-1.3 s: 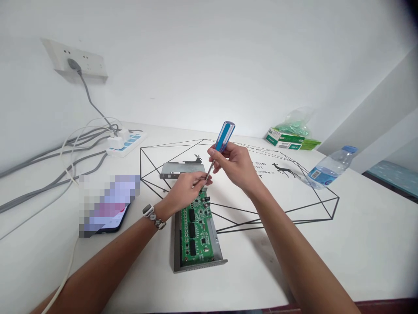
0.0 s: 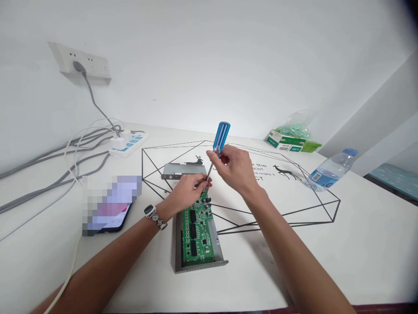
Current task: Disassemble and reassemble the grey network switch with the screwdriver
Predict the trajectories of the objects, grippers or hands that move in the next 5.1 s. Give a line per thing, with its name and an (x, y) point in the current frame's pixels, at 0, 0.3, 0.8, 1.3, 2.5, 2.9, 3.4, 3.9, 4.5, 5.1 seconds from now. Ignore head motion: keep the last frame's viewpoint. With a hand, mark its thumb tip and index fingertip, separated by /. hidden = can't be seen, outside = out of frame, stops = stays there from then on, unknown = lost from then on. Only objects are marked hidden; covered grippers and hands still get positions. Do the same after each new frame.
blue-handled screwdriver: (218, 146) (218, 146) (228, 145) (218, 163) (212, 165) (224, 161) (227, 159) (231, 156) (233, 157) (234, 153)
left hand: (208, 181)/(213, 184) (208, 181)/(214, 185) (207, 182)/(210, 182) (180, 167)/(179, 171) (169, 179)/(166, 183) (176, 189)/(174, 185) (177, 185)/(175, 186) (181, 184)/(179, 186) (182, 183)/(178, 186) (182, 185)/(181, 186)
right hand: (209, 151)/(222, 165) (208, 151)/(222, 166) (217, 149)/(218, 157) (210, 159)/(215, 159) (206, 163)/(209, 164) (218, 156)/(221, 158) (220, 154)/(223, 157) (224, 151)/(228, 154) (227, 150)/(230, 153) (224, 149)/(229, 150)

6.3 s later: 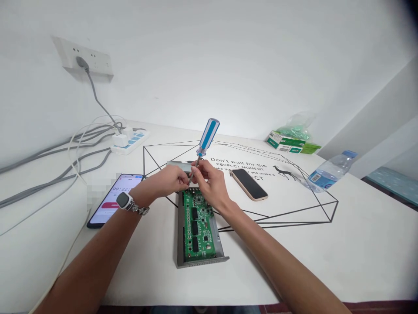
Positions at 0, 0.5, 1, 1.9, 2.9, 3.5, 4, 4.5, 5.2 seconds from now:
blue-handled screwdriver: (204, 146) (200, 145) (192, 143) (193, 143) stops
left hand: (188, 186)/(181, 191) (189, 187)/(186, 187) (190, 182)/(187, 184) (193, 182)/(188, 187) (196, 181)/(191, 185) (192, 180)/(193, 185) (197, 180)/(188, 182) (194, 179)/(192, 183) (196, 179)/(191, 180)

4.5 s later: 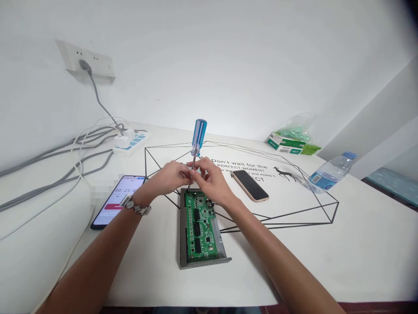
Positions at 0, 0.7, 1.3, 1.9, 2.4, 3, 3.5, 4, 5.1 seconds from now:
blue-handled screwdriver: (197, 147) (195, 148) (192, 137) (200, 139) (196, 141) (199, 143) (227, 113) (238, 201) (248, 239)
grey network switch base with green circuit board: (202, 227) (202, 227) (202, 227) (202, 227) (202, 227) (202, 227) (202, 227) (202, 228) (201, 168)
grey metal switch cover: (185, 166) (185, 166) (185, 166) (185, 166) (185, 166) (185, 166) (185, 166) (185, 166) (237, 157)
left hand: (196, 181)/(194, 185) (197, 181)/(192, 182) (196, 180)/(193, 183) (197, 181)/(196, 183) (197, 181)/(196, 184) (196, 180)/(194, 186) (209, 177)/(200, 177) (190, 199)/(177, 209) (193, 159)/(183, 148)
right hand: (192, 171)/(186, 167) (191, 169)/(194, 173) (196, 160)/(191, 154) (193, 151)/(206, 156) (195, 153)/(198, 161) (193, 150)/(203, 161) (224, 120)/(227, 139) (225, 195)/(238, 206) (238, 163)/(225, 165)

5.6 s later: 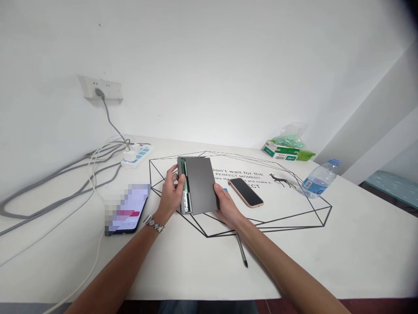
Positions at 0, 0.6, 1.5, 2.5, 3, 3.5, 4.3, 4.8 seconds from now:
blue-handled screwdriver: (236, 235) (236, 235) (236, 235) (236, 235) (236, 235) (236, 235) (230, 200) (242, 176)
grey network switch base with green circuit board: (185, 186) (186, 186) (187, 189) (216, 179) (197, 187) (186, 198) (190, 199) (190, 199)
left hand: (185, 174)/(180, 165) (186, 174)/(181, 165) (187, 176)/(184, 166) (170, 192)/(172, 197) (171, 175)/(174, 174) (184, 172)/(183, 174) (196, 180)/(195, 185) (191, 177)/(193, 181)
right hand: (214, 184)/(207, 187) (216, 183)/(207, 185) (211, 186)/(204, 187) (213, 191)/(216, 177) (212, 199)/(203, 185) (203, 208)/(188, 199) (226, 190)/(231, 194) (244, 173)/(247, 176)

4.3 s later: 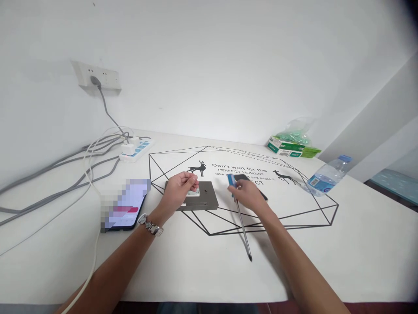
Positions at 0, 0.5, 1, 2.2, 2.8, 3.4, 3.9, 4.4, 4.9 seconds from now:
blue-handled screwdriver: (235, 197) (250, 171) (251, 172) (237, 155) (226, 157) (219, 157) stops
left hand: (199, 175)/(198, 180) (194, 172)/(196, 177) (193, 172)/(195, 176) (215, 196)/(215, 199) (209, 198)/(210, 201) (212, 198)/(212, 196) (212, 193)/(213, 200) (214, 192)/(211, 193) (213, 193)/(213, 191)
right hand: (231, 187)/(235, 191) (252, 168)/(255, 171) (254, 167)/(256, 171) (221, 176)/(219, 172) (214, 178)/(210, 174) (210, 183)/(209, 183) (211, 185)/(206, 184) (207, 184)/(212, 187) (209, 183)/(211, 188)

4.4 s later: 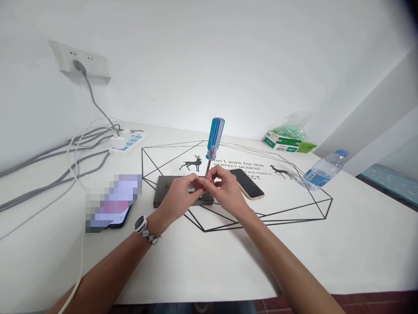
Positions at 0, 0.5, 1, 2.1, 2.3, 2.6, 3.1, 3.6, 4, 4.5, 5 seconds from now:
blue-handled screwdriver: (212, 148) (213, 147) (216, 149) (213, 148) (215, 146) (216, 147) (249, 148) (242, 156) (223, 172) (213, 138) (211, 137)
grey network switch base with green circuit board: (184, 190) (184, 190) (184, 190) (184, 190) (184, 190) (184, 190) (189, 196) (193, 220) (187, 213) stops
left hand: (208, 187)/(206, 188) (208, 188)/(208, 185) (208, 187)/(207, 188) (208, 189)/(210, 189) (208, 188)/(211, 192) (203, 203)/(204, 179) (205, 197)/(186, 182) (213, 192)/(213, 188) (205, 179)/(202, 187) (199, 173)/(199, 182) (207, 177)/(209, 176)
right hand: (201, 179)/(206, 182) (203, 178)/(206, 182) (204, 179)/(202, 176) (212, 150)/(203, 146) (208, 153)/(208, 150) (209, 154)/(215, 152) (240, 147)/(239, 155) (244, 148)/(234, 153) (217, 161)/(219, 169) (206, 135)/(211, 141) (204, 139)/(205, 143)

